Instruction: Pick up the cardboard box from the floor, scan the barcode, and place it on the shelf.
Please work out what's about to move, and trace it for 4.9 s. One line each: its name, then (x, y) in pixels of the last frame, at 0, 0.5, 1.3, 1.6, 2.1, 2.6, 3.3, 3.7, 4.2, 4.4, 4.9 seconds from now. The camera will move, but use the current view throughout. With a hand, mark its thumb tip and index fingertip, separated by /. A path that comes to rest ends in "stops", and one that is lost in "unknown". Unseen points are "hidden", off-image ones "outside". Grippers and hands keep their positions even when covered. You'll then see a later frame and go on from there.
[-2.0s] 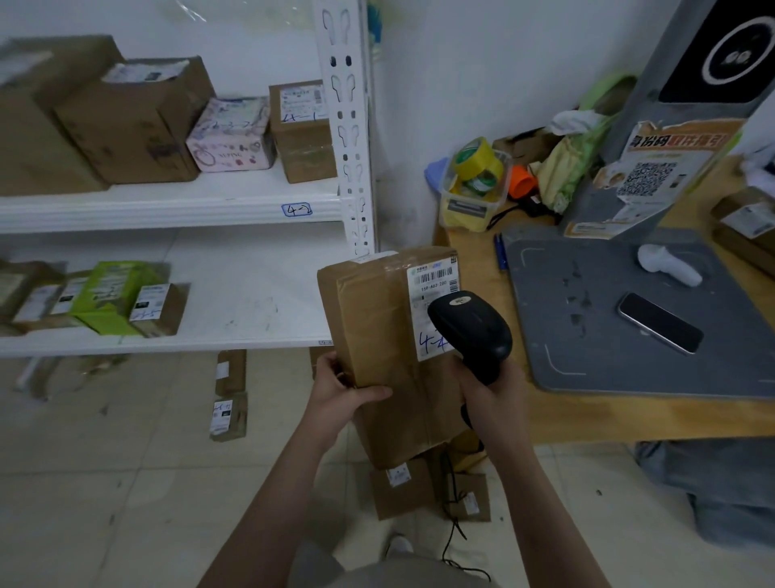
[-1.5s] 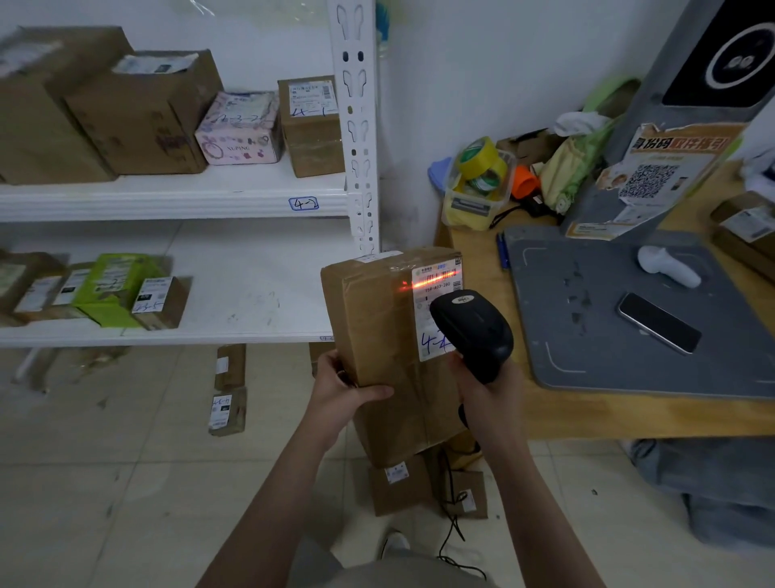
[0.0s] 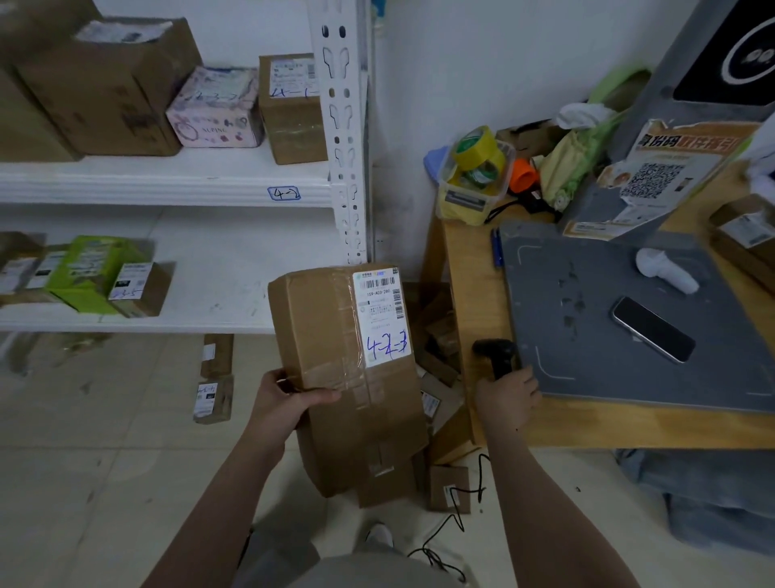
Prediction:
large brown box marked 4-2-3: (351, 378) (271, 348) (180, 326) (199, 319) (215, 302) (189, 289) stops
flat brown box with yellow-edged barcode label: (217, 355) (217, 355) (217, 355) (217, 355) (217, 355) (217, 355) (217, 355) (217, 355) (214, 352) (201, 353) (169, 365)
left hand: (343, 394)/(305, 365) (230, 363)/(210, 347) (86, 322)/(96, 330) (125, 325)/(130, 336) (152, 317)/(146, 329) (125, 359)/(132, 372) (160, 375)/(166, 388) (178, 387)/(179, 390) (175, 382)/(174, 382) (175, 378)/(174, 379) (163, 355)/(164, 371)
right hand: (490, 384)/(529, 369) (304, 328)/(330, 307) (154, 317)/(175, 330) (180, 307)/(200, 320) (186, 321)/(212, 315) (220, 359)/(223, 368) (187, 373)/(206, 371) (197, 374)/(218, 358) (201, 374)/(222, 354) (189, 372)/(214, 357) (172, 372)/(170, 375)

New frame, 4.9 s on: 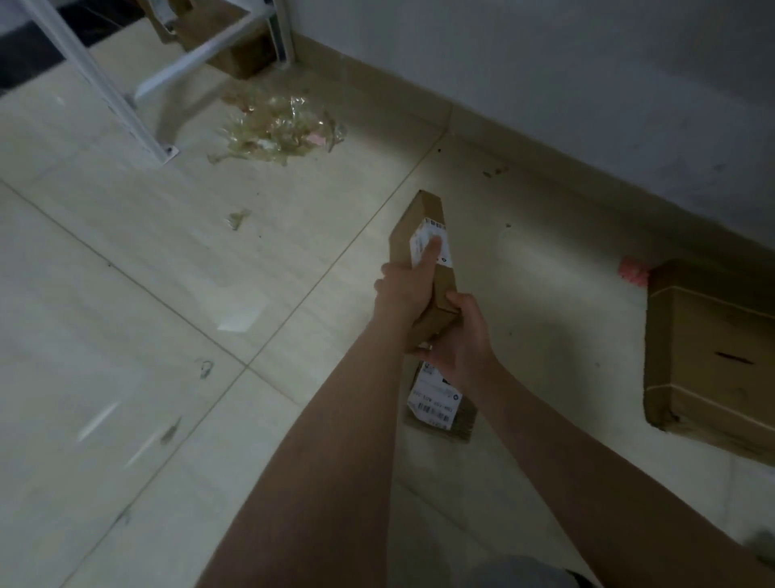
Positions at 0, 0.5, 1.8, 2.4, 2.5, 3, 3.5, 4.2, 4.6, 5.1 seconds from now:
flat brown box with yellow-edged barcode label: (424, 267) (89, 63) hidden hidden hidden hidden hidden hidden hidden hidden
left hand: (441, 236)/(399, 272) (286, 162)/(0, 163) unknown
right hand: (441, 294)/(416, 292) (242, 171)/(210, 199) unknown

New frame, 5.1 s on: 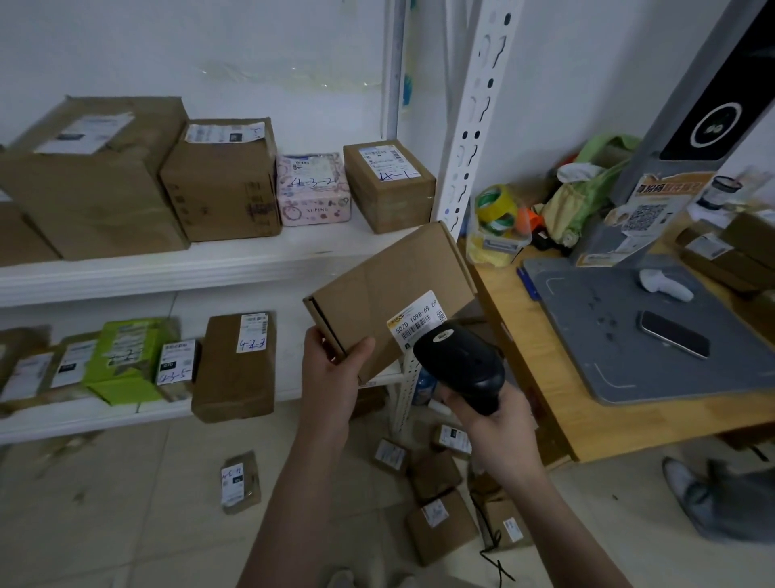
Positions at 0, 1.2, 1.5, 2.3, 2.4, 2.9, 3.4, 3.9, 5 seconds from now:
black barcode scanner: (465, 366) (548, 372) (574, 372) (558, 379) (560, 379) (570, 378) stops
flat brown box with yellow-edged barcode label: (390, 301) (423, 336) (457, 346) (432, 339) (428, 338) (362, 345) (243, 369) (255, 377) (284, 356)
left hand: (370, 336)/(346, 314) (419, 363)/(398, 348) (451, 374)/(441, 363) (432, 361)/(423, 351) (428, 361)/(419, 351) (363, 368)/(347, 367) (244, 398)/(235, 400) (239, 418)/(234, 433) (221, 442)/(222, 436)
right hand: (446, 394)/(451, 399) (548, 392)/(561, 379) (585, 386)/(588, 374) (568, 387)/(590, 381) (565, 385)/(592, 379) (468, 350)/(496, 333) (254, 406)/(251, 402) (247, 423)/(262, 412) (306, 391)/(321, 383)

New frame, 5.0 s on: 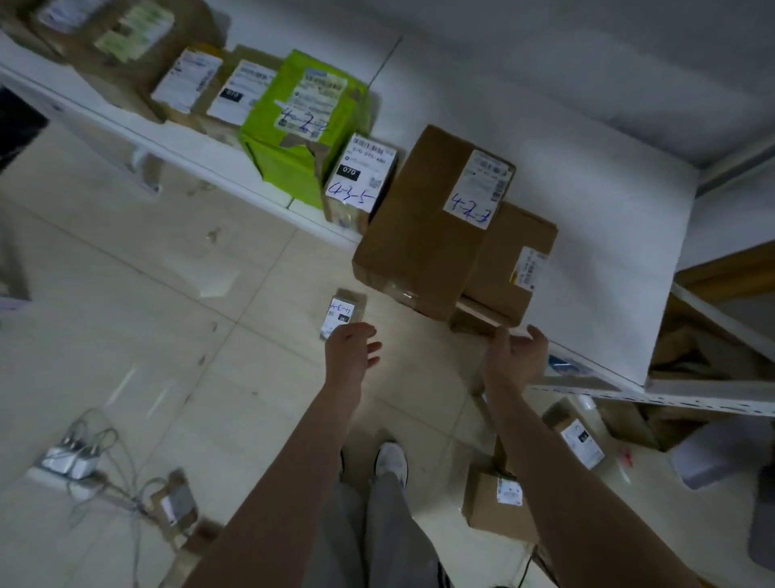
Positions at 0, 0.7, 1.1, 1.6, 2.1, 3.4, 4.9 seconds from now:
small taped box marked 4-3-4: (341, 315) (341, 315) (341, 315) (334, 323) (257, 303) hidden hidden
left hand: (368, 330)/(374, 328) (280, 348)/(279, 352) (281, 346)/(280, 350) (280, 349)/(275, 353) (249, 319)/(231, 328) unknown
right hand: (503, 329)/(525, 328) (334, 339)/(357, 336) (315, 332)/(349, 324) (316, 328)/(360, 331) (238, 337)/(280, 313) unknown

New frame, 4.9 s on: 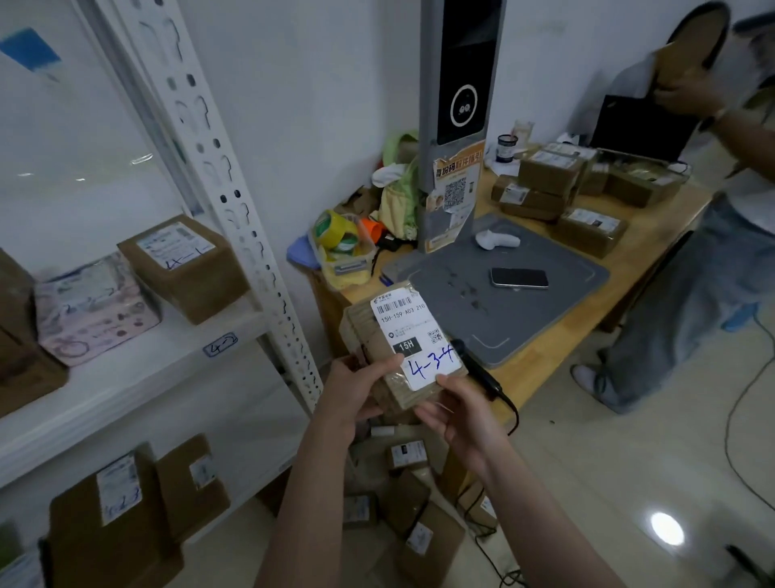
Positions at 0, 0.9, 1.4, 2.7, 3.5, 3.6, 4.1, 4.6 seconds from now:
black barcode scanner: (481, 373) (458, 354) (446, 340) (433, 316) (452, 318) (458, 322) (462, 360) (460, 362)
small taped box marked 4-3-4: (402, 347) (368, 330) (351, 340) (378, 334) (384, 330) (379, 329) (359, 345) (363, 364)
left hand: (406, 357)/(384, 351) (368, 336)/(354, 333) (359, 338)/(333, 353) (398, 342)/(355, 342) (405, 336)/(365, 338) (401, 337)/(366, 340) (387, 348)/(350, 358) (385, 377)/(368, 372)
right hand: (433, 379)/(422, 373) (466, 360)/(472, 356) (443, 356)/(445, 346) (420, 335)/(427, 339) (442, 331)/(449, 336) (449, 336)/(454, 333) (463, 368)/(465, 369) (463, 371)/(483, 355)

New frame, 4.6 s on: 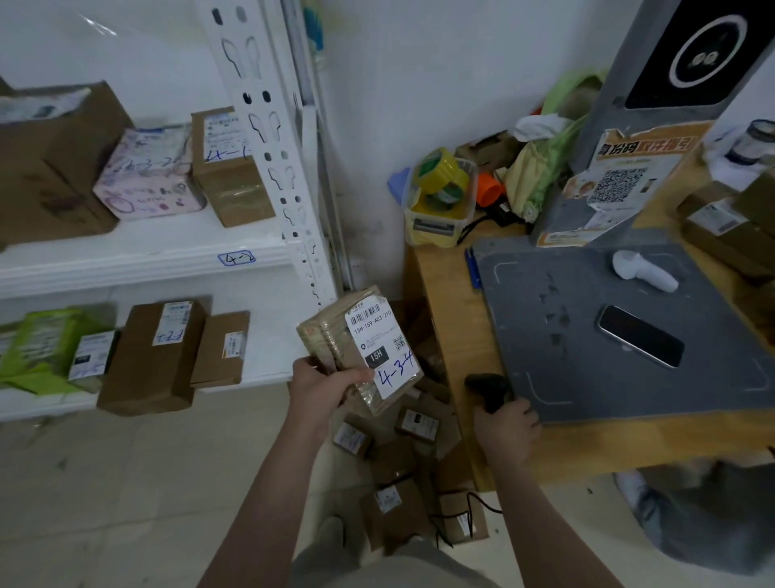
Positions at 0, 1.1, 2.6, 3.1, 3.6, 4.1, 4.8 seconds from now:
small taped box marked 4-3-4: (361, 349) (130, 428) (262, 339) (255, 335) (255, 335) hidden hidden
left hand: (369, 380)/(356, 363) (84, 446)/(94, 435) (208, 357)/(206, 350) (280, 383)/(279, 381) (358, 481)/(348, 481) (376, 506)/(369, 508) (419, 498)/(415, 493)
right hand: (481, 410)/(519, 405) (119, 457)/(154, 451) (272, 346)/(277, 346) (337, 411)/(337, 415) (397, 550)/(403, 551) (412, 560)/(418, 563) (440, 518)/(482, 507)

